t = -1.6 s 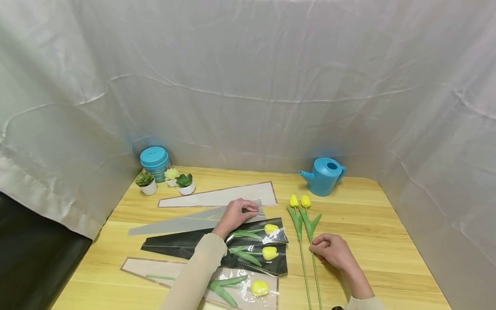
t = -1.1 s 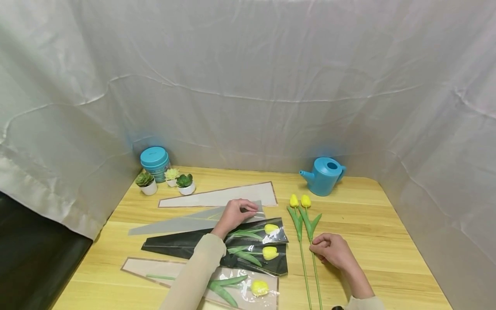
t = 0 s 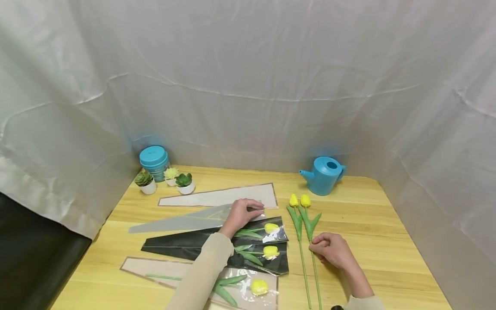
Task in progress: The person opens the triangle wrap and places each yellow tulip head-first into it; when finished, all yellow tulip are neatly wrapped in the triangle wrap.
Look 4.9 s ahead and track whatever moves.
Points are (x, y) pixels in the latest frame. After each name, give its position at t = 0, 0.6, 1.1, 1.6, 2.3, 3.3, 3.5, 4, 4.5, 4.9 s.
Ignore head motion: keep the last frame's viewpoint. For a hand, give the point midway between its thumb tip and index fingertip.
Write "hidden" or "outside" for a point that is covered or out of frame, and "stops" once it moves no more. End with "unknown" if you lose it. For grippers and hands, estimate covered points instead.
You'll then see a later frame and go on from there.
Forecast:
gray triangular flower sleeve: (203, 219) (203, 219) (202, 220) (204, 221) (201, 219) (205, 210) (207, 209) (211, 207) stops
yellow tulip with green stem: (311, 241) (311, 241) (311, 241) (312, 240) (317, 233) (333, 212) (334, 208) (322, 200) (300, 202) (285, 203)
left hand: (265, 210) (264, 208) (263, 206) (261, 202) (254, 191) (258, 196) (260, 199) (264, 202) stops
right hand: (312, 246) (312, 246) (312, 246) (313, 246) (317, 238) (328, 214) (329, 209) (317, 200) (295, 202) (284, 206)

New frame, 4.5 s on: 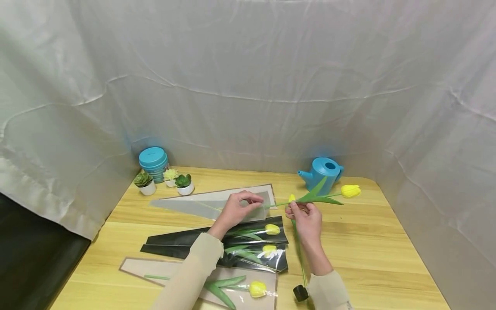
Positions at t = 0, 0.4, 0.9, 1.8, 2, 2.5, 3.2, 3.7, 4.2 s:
yellow tulip with green stem: (298, 201) (284, 203) (273, 204) (268, 207) (264, 214) stops
right hand: (294, 202) (282, 206) (272, 206) (268, 212) (269, 215) (298, 205) (300, 214) stops

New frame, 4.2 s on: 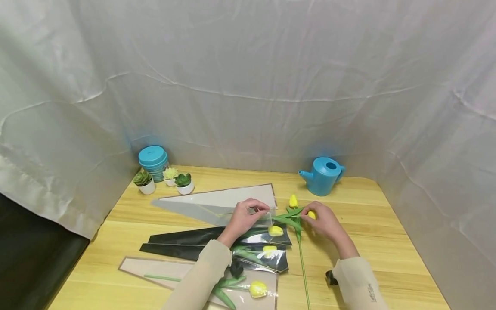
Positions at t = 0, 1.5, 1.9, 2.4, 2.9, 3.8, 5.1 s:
yellow tulip with green stem: (263, 216) (253, 215) (252, 215) (250, 215) (249, 215) (240, 214) (226, 214)
right hand: (304, 216) (286, 214) (288, 213) (287, 214) (286, 211) (288, 210) (276, 215)

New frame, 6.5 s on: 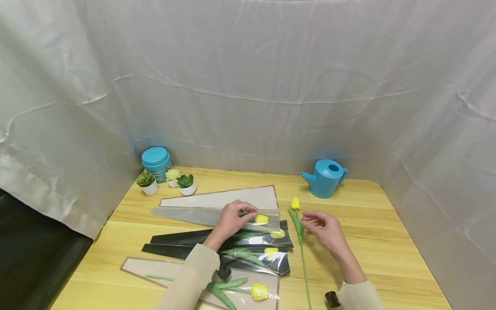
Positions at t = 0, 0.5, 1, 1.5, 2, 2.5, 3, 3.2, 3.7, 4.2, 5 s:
left hand: (259, 213) (257, 217) (256, 219) (256, 220) (257, 218) (264, 195) (267, 198) (267, 199) (266, 199) (265, 197) (264, 196)
right hand: (304, 218) (312, 231) (308, 244) (306, 248) stops

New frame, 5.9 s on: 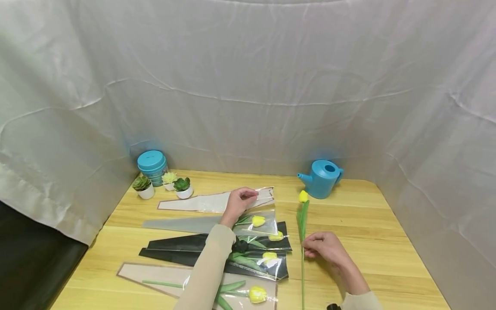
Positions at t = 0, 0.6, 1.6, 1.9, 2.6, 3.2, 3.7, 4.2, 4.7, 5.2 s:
white pink-edged triangular flower sleeve: (219, 202) (220, 203) (219, 206) (220, 209) (224, 213) stops
yellow tulip with green stem: (302, 242) (314, 219) (335, 202) (324, 201) (306, 204) (296, 206) (291, 207) (288, 212) stops
left hand: (259, 196) (259, 196) (260, 198) (263, 203) (267, 207) (271, 209) (273, 210) (273, 213) stops
right hand: (304, 245) (313, 221) (333, 200) (324, 200) (307, 204) (297, 208) (290, 209) (288, 213) (307, 208) (326, 205)

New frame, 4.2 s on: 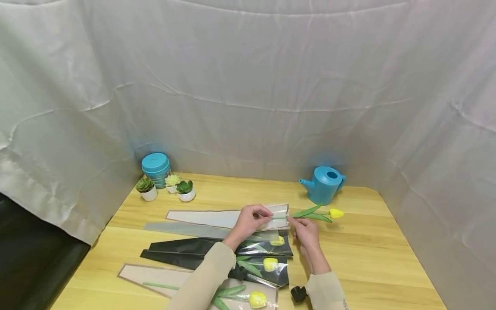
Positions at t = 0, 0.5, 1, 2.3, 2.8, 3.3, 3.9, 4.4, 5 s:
yellow tulip with green stem: (290, 216) (287, 219) (288, 219) (289, 217) (288, 216) (288, 215) (275, 216) (267, 217) (264, 216)
right hand: (290, 218) (308, 212) (328, 211) (323, 217) (324, 213) (323, 214) (309, 212) (302, 213) (299, 213)

